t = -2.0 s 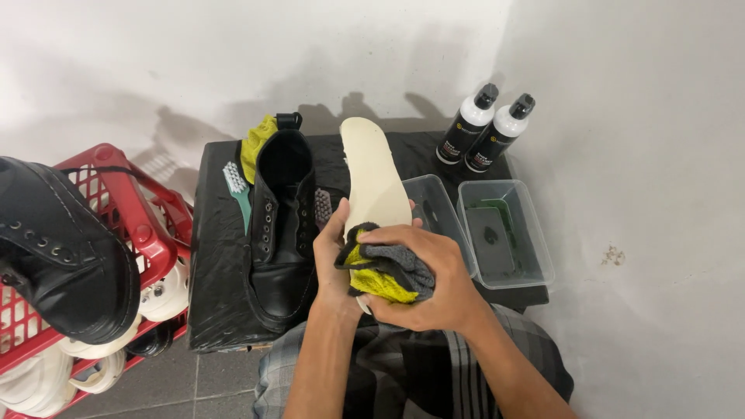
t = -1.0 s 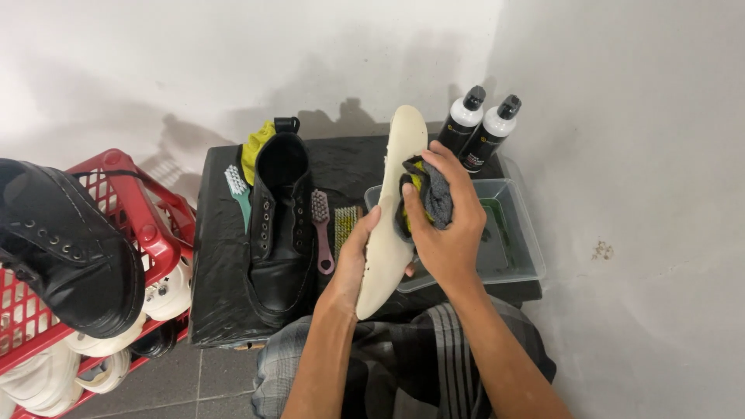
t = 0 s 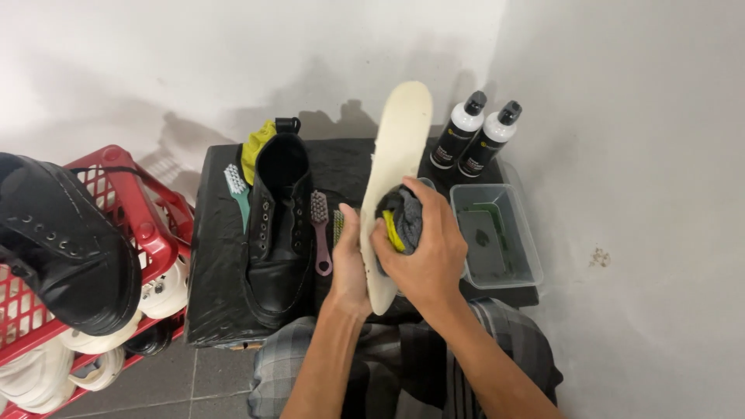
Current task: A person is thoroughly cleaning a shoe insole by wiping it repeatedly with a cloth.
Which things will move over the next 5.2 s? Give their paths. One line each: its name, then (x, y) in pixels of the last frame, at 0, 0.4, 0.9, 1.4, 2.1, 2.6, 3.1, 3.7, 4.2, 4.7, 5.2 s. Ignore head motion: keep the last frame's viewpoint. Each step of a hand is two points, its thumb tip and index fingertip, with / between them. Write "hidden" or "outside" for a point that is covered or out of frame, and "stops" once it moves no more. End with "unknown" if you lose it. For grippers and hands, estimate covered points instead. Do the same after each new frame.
cream shoe insole: (387, 196) (387, 191) (381, 197) (379, 197) (401, 215) (395, 217) (390, 213) (393, 225) (370, 217) (363, 209) (368, 202)
grey and yellow cloth: (400, 221) (404, 217) (400, 216) (399, 218) (441, 198) (422, 200) (405, 204) (424, 187) (398, 209) (397, 215) (398, 223)
left hand: (336, 205)/(395, 206) (360, 189)/(406, 199) (375, 198)/(382, 191) (379, 202)/(376, 191) (386, 214)/(403, 203) (375, 209)/(404, 202) (369, 204)/(380, 198) (372, 213)/(404, 220) (350, 200)/(370, 204) (341, 205)/(373, 213) (366, 212)/(368, 191)
right hand: (381, 218)/(406, 176) (387, 207)/(405, 175) (381, 209)/(401, 176) (380, 212)/(397, 177) (426, 190)/(457, 158) (395, 203)/(456, 157) (394, 224)/(454, 161) (413, 193)/(439, 153) (389, 220)/(407, 179) (387, 226)/(406, 186) (385, 230)/(398, 189)

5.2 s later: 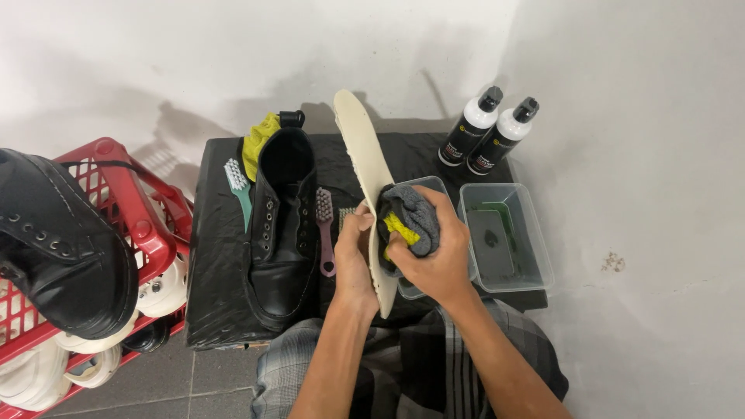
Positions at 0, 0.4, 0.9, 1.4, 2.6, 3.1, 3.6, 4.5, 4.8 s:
cream shoe insole: (375, 200) (379, 202) (375, 205) (365, 202) (382, 205) (400, 215) (395, 219) (392, 210) (393, 208)
grey and yellow cloth: (407, 223) (407, 224) (404, 228) (393, 239) (410, 228) (440, 200) (432, 202) (425, 208) (426, 209)
left hand: (374, 211)/(375, 188) (381, 219)/(377, 191) (382, 225)/(387, 198) (358, 222)/(379, 225) (372, 205)/(391, 209) (388, 206)/(418, 232) (387, 227)/(410, 214) (404, 241)/(392, 194) (405, 245)/(388, 190)
right hand: (394, 230)/(408, 188) (391, 234)/(405, 190) (387, 233)/(400, 194) (375, 247)/(382, 203) (392, 232)/(410, 192) (422, 202)/(475, 164) (413, 204)/(452, 166) (407, 213)/(439, 171) (409, 214)/(436, 175)

